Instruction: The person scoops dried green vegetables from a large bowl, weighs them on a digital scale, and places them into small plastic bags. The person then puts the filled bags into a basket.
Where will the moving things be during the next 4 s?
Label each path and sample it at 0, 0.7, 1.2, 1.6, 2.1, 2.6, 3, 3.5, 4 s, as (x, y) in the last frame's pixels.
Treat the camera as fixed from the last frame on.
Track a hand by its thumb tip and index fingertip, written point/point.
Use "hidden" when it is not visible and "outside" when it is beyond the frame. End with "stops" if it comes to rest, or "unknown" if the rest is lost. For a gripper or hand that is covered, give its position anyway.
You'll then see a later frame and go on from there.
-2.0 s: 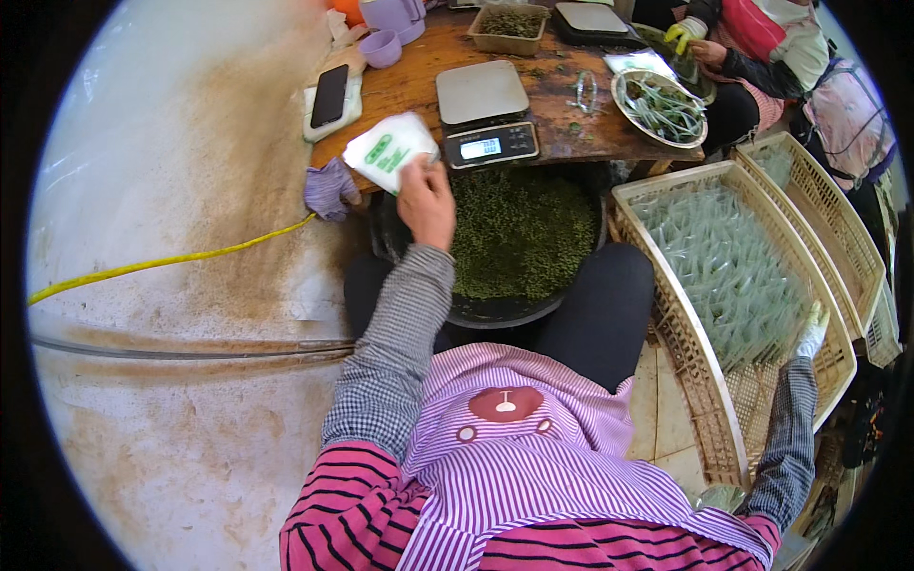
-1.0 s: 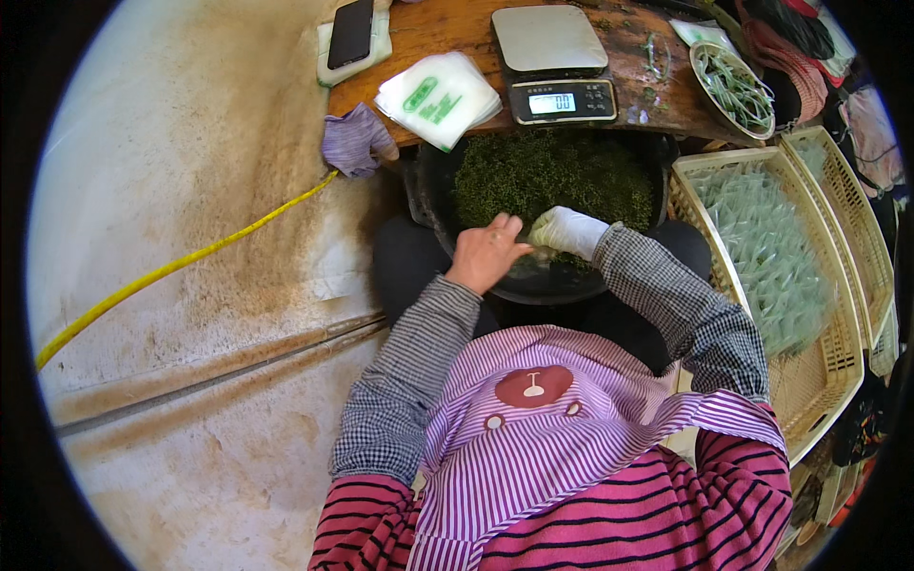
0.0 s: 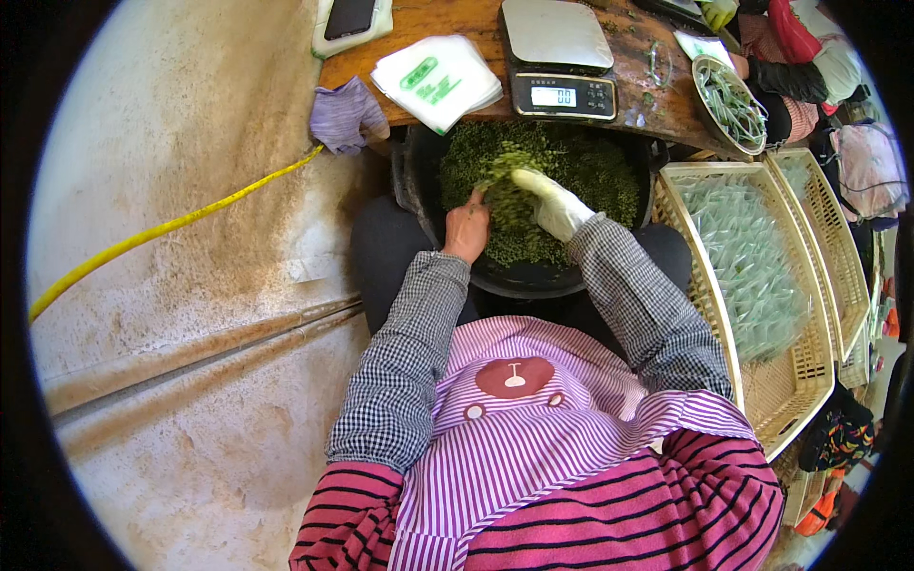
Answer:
small clear plastic bag: (493, 200) (503, 206) (501, 192) (499, 205) (514, 215) (494, 190) (496, 194) (501, 198) (506, 205)
left hand: (480, 214)/(488, 204) (486, 216)/(486, 218) (493, 208)/(490, 211) (487, 218)/(490, 219) (495, 224)/(502, 224) (484, 203)/(483, 204) (485, 206)/(483, 210) (486, 214)/(491, 208) (494, 212)/(499, 204)
right hand: (516, 175)/(508, 170) (531, 208)/(528, 194) (504, 226)/(507, 214) (511, 179)/(518, 148) (532, 221)/(518, 205) (464, 244)/(486, 218) (505, 211)/(504, 203) (517, 198)/(508, 178) (509, 193)/(510, 172)

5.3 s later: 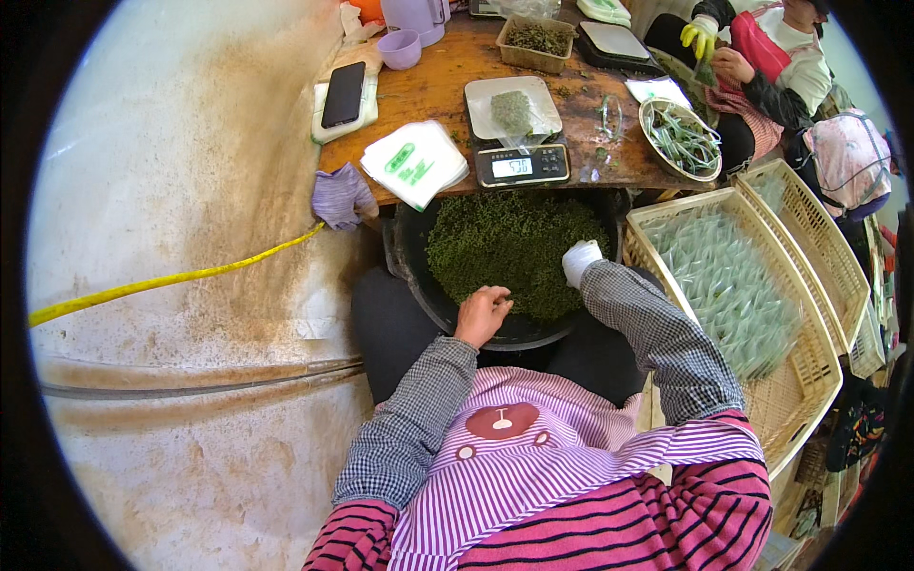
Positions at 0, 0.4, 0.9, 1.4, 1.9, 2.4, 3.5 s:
left hand: (509, 303)/(506, 292) (516, 212)/(519, 211) (523, 149)/(531, 158) (517, 159)/(526, 163) (519, 282)/(522, 282) (504, 300)/(507, 299) (548, 230)/(557, 241)
right hand: (574, 278)/(577, 264) (566, 240)/(566, 238) (541, 154)/(546, 143) (544, 166)/(545, 136) (558, 289)/(553, 270) (555, 258)/(558, 242) (557, 210)/(556, 197)

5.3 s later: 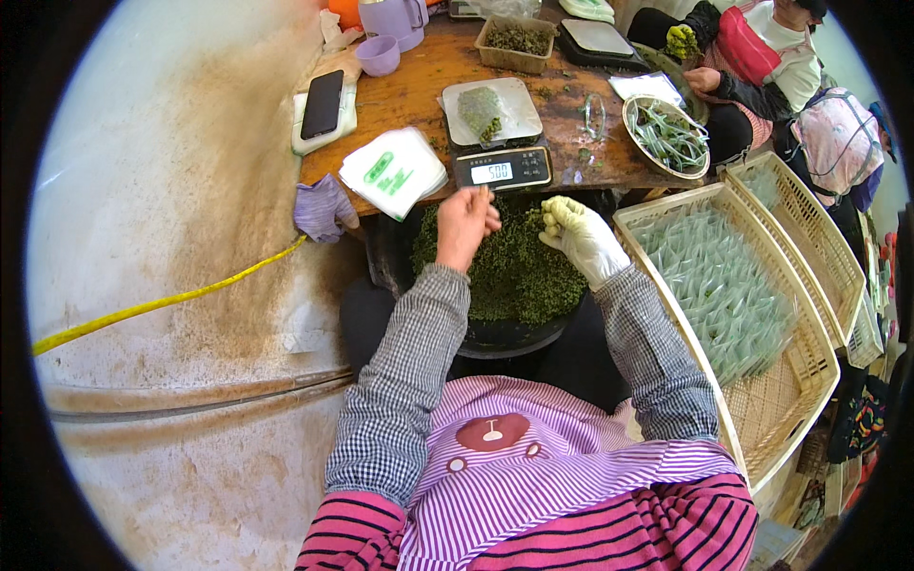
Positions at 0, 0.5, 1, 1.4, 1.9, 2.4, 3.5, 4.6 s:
left hand: (487, 189)/(493, 199) (484, 146)/(489, 161) (488, 155)/(489, 160) (486, 163)/(485, 166) (493, 276)/(496, 276) (489, 296)/(492, 295) (491, 304)/(492, 302) (513, 253)/(525, 253)
right hand: (555, 200)/(548, 206) (535, 149)/(525, 148) (505, 149)/(505, 138) (519, 156)/(514, 132) (541, 285)/(542, 272) (542, 240)/(540, 242) (569, 214)/(567, 194) (538, 245)/(531, 234)

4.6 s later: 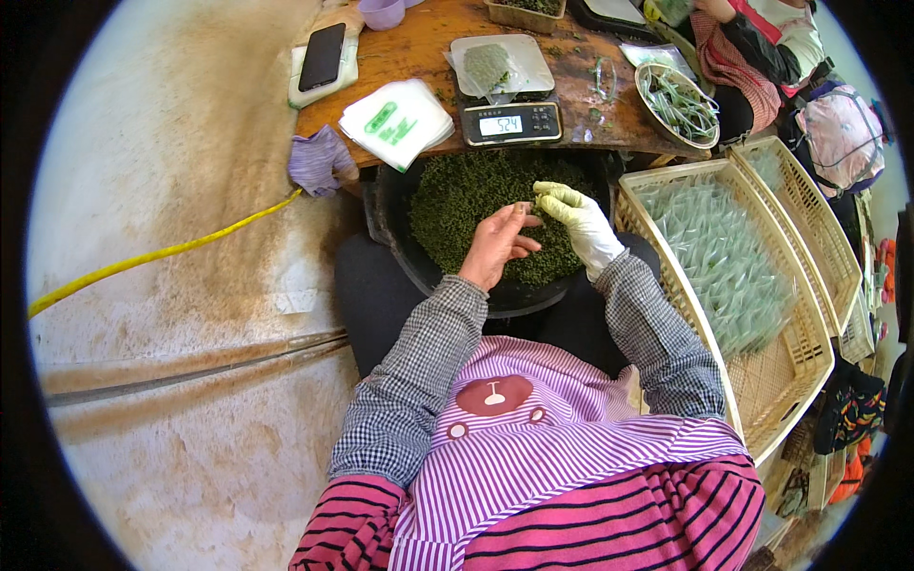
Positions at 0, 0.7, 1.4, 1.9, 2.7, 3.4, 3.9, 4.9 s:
small clear plastic bag: (487, 69) (487, 69) (487, 69) (487, 69) (487, 69) (530, 189) (567, 224) (816, 325)
left hand: (520, 208)/(531, 209) (514, 216)/(521, 229) (510, 219)/(510, 215) (472, 210)/(475, 216) (484, 244)/(482, 221) (514, 173)/(518, 169) (566, 208)/(572, 215) (735, 261)/(737, 245)
right hand: (545, 201)/(538, 190) (528, 218)/(521, 207) (524, 216)/(529, 214) (517, 142)/(522, 140) (530, 220)/(528, 187) (547, 176)/(541, 165) (558, 251)/(557, 242) (816, 323)/(822, 317)

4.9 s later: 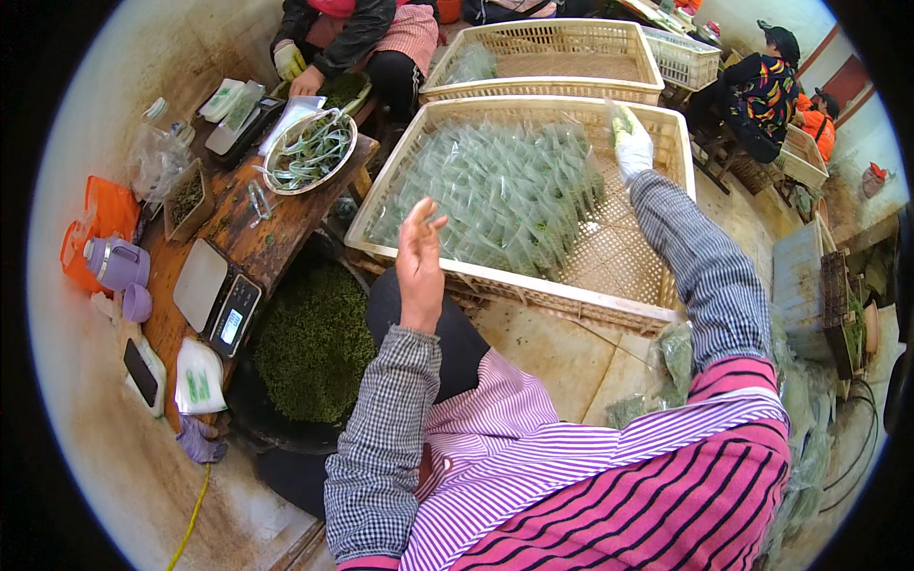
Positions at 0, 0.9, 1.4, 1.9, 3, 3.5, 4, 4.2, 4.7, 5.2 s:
small clear plastic bag: hidden (196, 378) (302, 408) (322, 417) (264, 416) (305, 399) (308, 395) (318, 397) (301, 397) (299, 390)
left hand: (426, 223)/(428, 199) (217, 371)/(215, 376) (293, 422)/(300, 424) (312, 422)/(306, 434) (268, 429)/(263, 427) (311, 414)/(313, 415) (318, 413)/(316, 407) (324, 413)/(324, 410) (320, 415)/(318, 410) (306, 403)/(305, 400)
right hand: (615, 118)/(618, 105) (397, 191)/(389, 169) (302, 389)/(307, 391) (285, 333)/(287, 322) (347, 432)/(330, 407) (266, 378)/(277, 360) (315, 386)/(289, 385) (334, 388)/(311, 387) (310, 384)/(313, 373) (353, 407)/(343, 388)

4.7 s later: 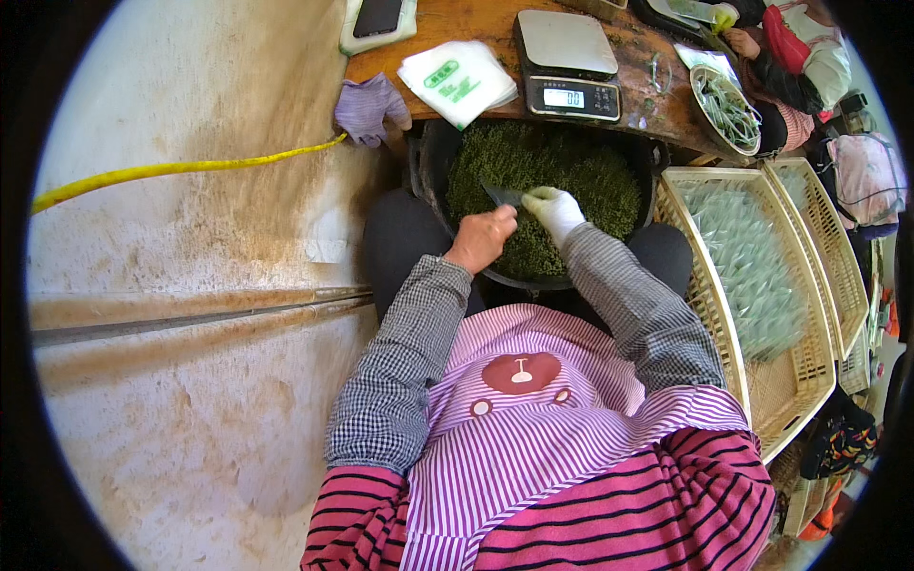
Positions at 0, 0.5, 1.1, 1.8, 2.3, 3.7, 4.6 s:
small clear plastic bag: (504, 198) (520, 195) (516, 212) (527, 202) (524, 204) (520, 219) (525, 219)
left hand: (503, 230)/(509, 225) (510, 210)/(511, 207) (510, 232)/(512, 230) (517, 223)/(516, 221) (509, 222)/(510, 223) (509, 231)/(508, 230) (519, 234)/(516, 230)
right hand: (526, 202)/(528, 197) (513, 252)/(519, 231) (519, 218)/(526, 191) (531, 241)/(535, 223) (537, 229)/(536, 220) (565, 201)/(558, 171) (529, 211)/(529, 195)

